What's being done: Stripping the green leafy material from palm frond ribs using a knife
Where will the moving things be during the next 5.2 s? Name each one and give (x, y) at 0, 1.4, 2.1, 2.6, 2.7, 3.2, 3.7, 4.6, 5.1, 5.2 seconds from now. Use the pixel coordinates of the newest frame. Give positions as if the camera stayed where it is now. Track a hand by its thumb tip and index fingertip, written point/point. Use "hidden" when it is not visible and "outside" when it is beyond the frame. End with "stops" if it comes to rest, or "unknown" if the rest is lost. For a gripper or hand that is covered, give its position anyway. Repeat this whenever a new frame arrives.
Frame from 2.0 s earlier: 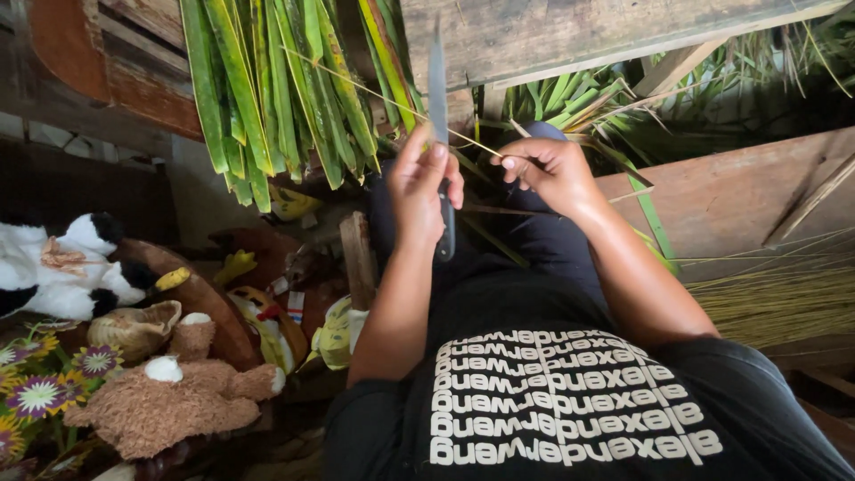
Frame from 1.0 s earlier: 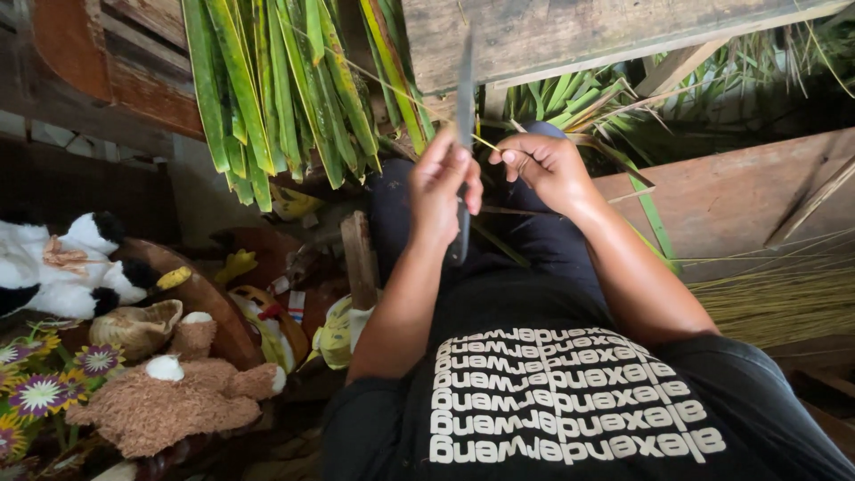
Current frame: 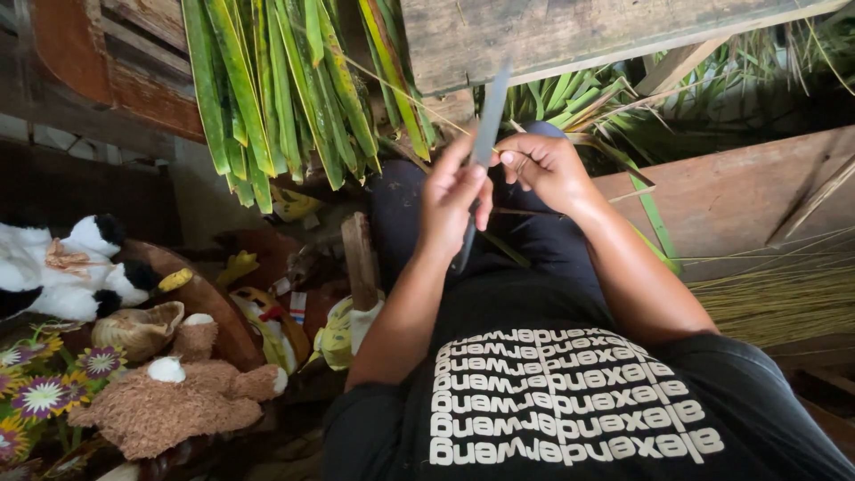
black-handled knife: (480, 163) (490, 169) (448, 148) (435, 147) (470, 157) (495, 171) (487, 163) (500, 165) (484, 163) (459, 145)
thin palm rib with a green leaf scrap: (484, 143) (482, 144) (480, 148) (474, 141) (461, 133) (443, 123) (431, 116) (433, 103) (428, 109) (421, 108)
left hand: (481, 165)/(472, 124) (492, 172)/(492, 139) (448, 153)/(444, 131) (435, 147)/(423, 122) (472, 160)/(460, 126) (496, 173)/(493, 135) (489, 168)/(491, 142) (501, 172)/(496, 134) (483, 163)/(486, 136) (460, 153)/(454, 121)

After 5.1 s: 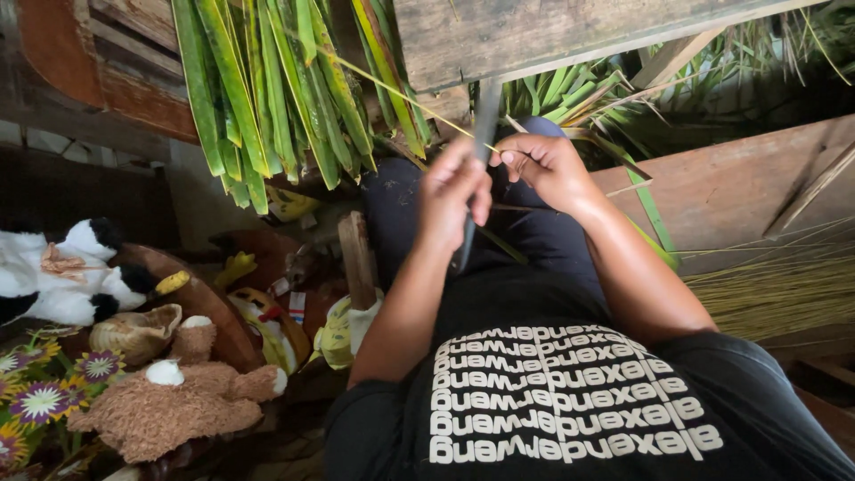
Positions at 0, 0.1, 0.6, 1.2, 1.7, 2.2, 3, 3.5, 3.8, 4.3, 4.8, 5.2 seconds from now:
black-handled knife: (478, 160) (453, 143) (467, 155) (472, 162) (489, 166) (491, 165) (428, 139) (477, 161) (472, 158) (465, 157) (453, 149) (435, 139)
thin palm rib with a green leaf scrap: (421, 107) (414, 106) (412, 93) (411, 106) (405, 101) (402, 107) (378, 101) (366, 86) (362, 81) (349, 90) (349, 93) (347, 99)
left hand: (477, 161)/(479, 133) (453, 151)/(447, 119) (466, 157)/(467, 128) (470, 163)/(472, 139) (490, 171)/(488, 132) (490, 170)/(491, 140) (426, 144)/(418, 117) (475, 167)/(478, 142) (473, 163)/(465, 126) (463, 162)/(458, 129) (453, 157)/(447, 124) (434, 148)/(426, 120)
right hand: (504, 153)/(495, 160) (506, 154)/(497, 161) (504, 154)/(494, 166) (505, 159)/(498, 173) (506, 156)/(500, 169) (501, 156)/(492, 157) (501, 174)/(499, 174) (498, 171)/(494, 163) (495, 173)/(492, 158) (498, 170)/(507, 146) (498, 162)/(516, 160) (500, 162)/(513, 155)

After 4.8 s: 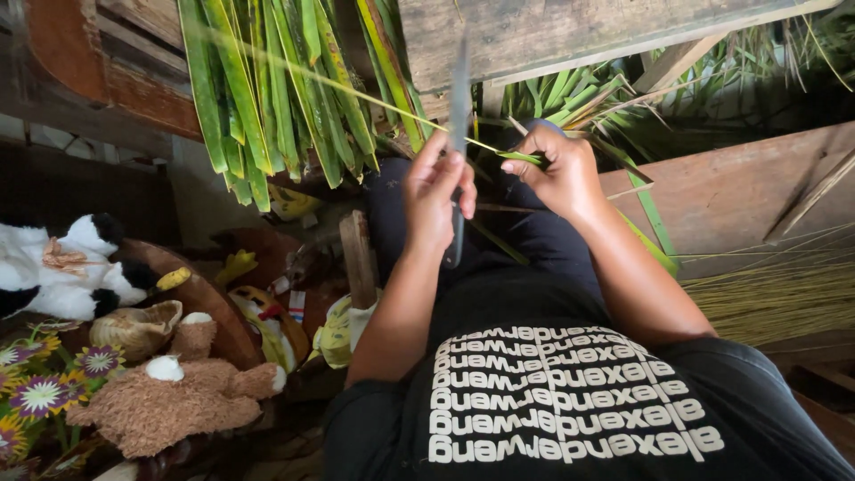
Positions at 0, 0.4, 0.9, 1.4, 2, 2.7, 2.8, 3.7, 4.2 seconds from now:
black-handled knife: (457, 150) (439, 140) (454, 146) (464, 154) (496, 166) (437, 138) (443, 141) (494, 168) (483, 145)
thin palm rib with a green leaf scrap: (354, 92) (351, 98) (353, 85) (353, 81) (353, 90) (343, 79) (343, 75) (364, 59) (383, 34)
left hand: (456, 157)/(451, 124) (438, 148)/(430, 120) (457, 153)/(443, 118) (463, 158)/(455, 120) (496, 171)/(490, 134) (437, 139)/(426, 113) (441, 141)/(434, 114) (494, 168)/(488, 128) (482, 153)/(476, 116)
right hand: (502, 163)/(520, 161) (504, 164)/(517, 156) (510, 157)/(499, 161) (500, 166)/(495, 158) (501, 158)/(502, 154) (512, 159)/(505, 154) (509, 158)/(505, 152) (505, 153)/(501, 158) (502, 153)/(493, 156)

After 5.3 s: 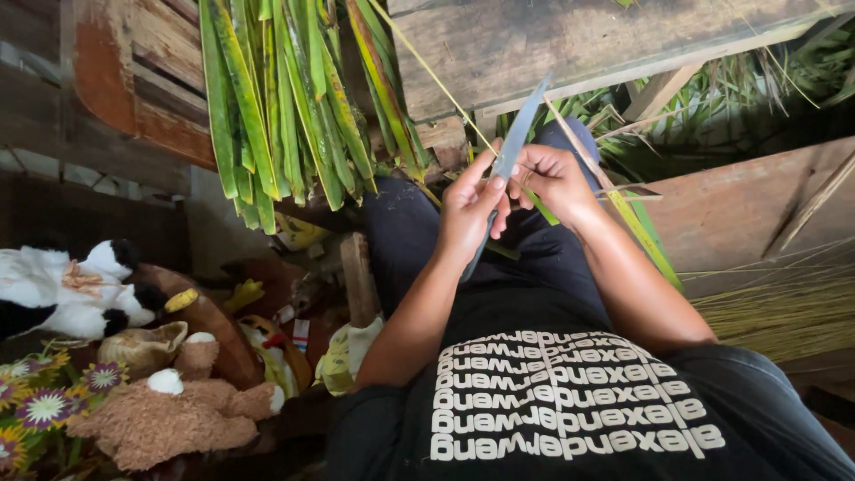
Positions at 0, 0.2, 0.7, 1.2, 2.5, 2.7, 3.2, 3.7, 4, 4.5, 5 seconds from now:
black-handled knife: (502, 176) (507, 178) (499, 174) (481, 161) (495, 178) (457, 161) (473, 173) (489, 176) (459, 162) (461, 162) (498, 177)
thin palm rib with a green leaf scrap: (427, 67) (437, 71) (428, 75) (413, 86) (446, 119) (469, 149) (467, 145) (469, 140) (475, 154) (479, 153) (474, 140)
left hand: (502, 180)/(496, 144) (505, 183)/(501, 146) (495, 178)/(498, 150) (477, 166)/(479, 143) (497, 184)/(490, 157) (459, 164)/(450, 136) (473, 172)/(466, 146) (492, 180)/(483, 151) (456, 162)/(454, 142) (464, 166)/(457, 140) (499, 181)/(493, 154)
right hand: (511, 168)/(507, 174) (516, 173)/(513, 180) (521, 177)/(512, 179) (522, 183)/(513, 188) (502, 175)/(497, 170) (509, 178)/(501, 172) (509, 181)/(501, 173) (510, 179)/(504, 173) (514, 183)/(506, 178) (516, 179)/(510, 171) (508, 171)/(510, 164)

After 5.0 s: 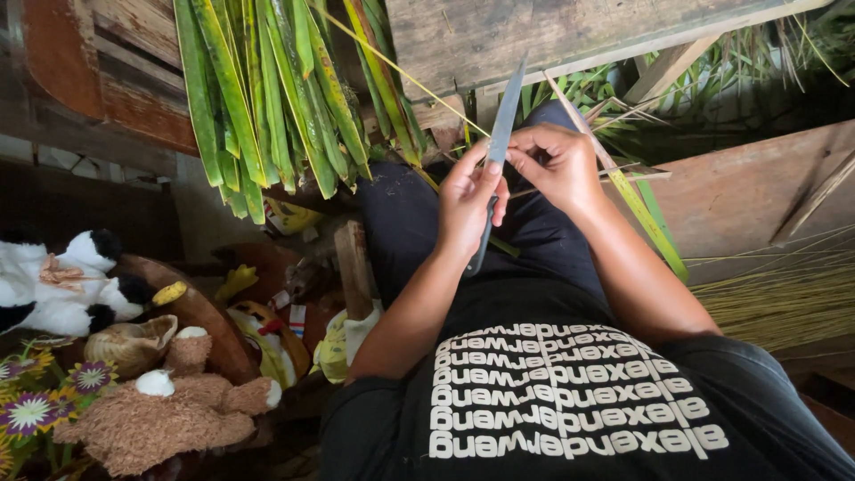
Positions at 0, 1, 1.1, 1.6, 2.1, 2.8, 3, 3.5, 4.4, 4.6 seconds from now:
black-handled knife: (496, 163) (464, 147) (484, 157) (490, 156) (488, 162) (442, 142) (485, 162) (491, 162) (483, 159) (477, 157)
thin palm rib with a green leaf scrap: (470, 123) (481, 132) (473, 121) (471, 128) (467, 129) (472, 143) (465, 137) (437, 122) (387, 100) (370, 84)
left hand: (497, 167)/(491, 138) (464, 149)/(454, 114) (483, 158)/(477, 123) (489, 166)/(489, 134) (488, 165)/(485, 136) (442, 147)/(436, 121) (487, 167)/(483, 142) (492, 166)/(491, 144) (482, 161)/(482, 137) (477, 159)/(477, 133)

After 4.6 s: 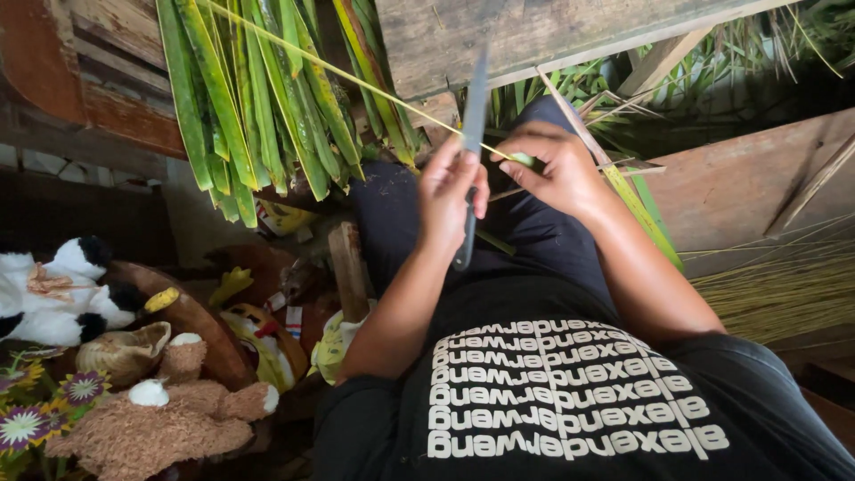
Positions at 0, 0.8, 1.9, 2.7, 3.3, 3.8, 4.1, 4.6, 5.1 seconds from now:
black-handled knife: (470, 155) (458, 148) (485, 166) (466, 155) (458, 137) (464, 147) (444, 135) (431, 126) (482, 151)
thin palm rib with a green leaf scrap: (361, 83) (349, 99) (377, 75) (399, 64) (401, 58) (413, 66) (381, 66) (383, 77) (413, 74)
left hand: (471, 157)/(470, 131) (458, 152)/(452, 124) (485, 170)/(480, 131) (467, 159)/(462, 120) (463, 143)/(452, 97) (460, 147)/(460, 116) (442, 139)/(435, 106) (433, 132)/(425, 101) (484, 152)/(478, 118)
right hand: (502, 166)/(496, 159) (507, 152)/(502, 152) (504, 152)/(500, 175) (485, 142)/(471, 144) (466, 121)/(462, 126) (482, 142)/(480, 148) (493, 154)/(489, 160) (503, 162)/(495, 169) (495, 142)/(487, 140)

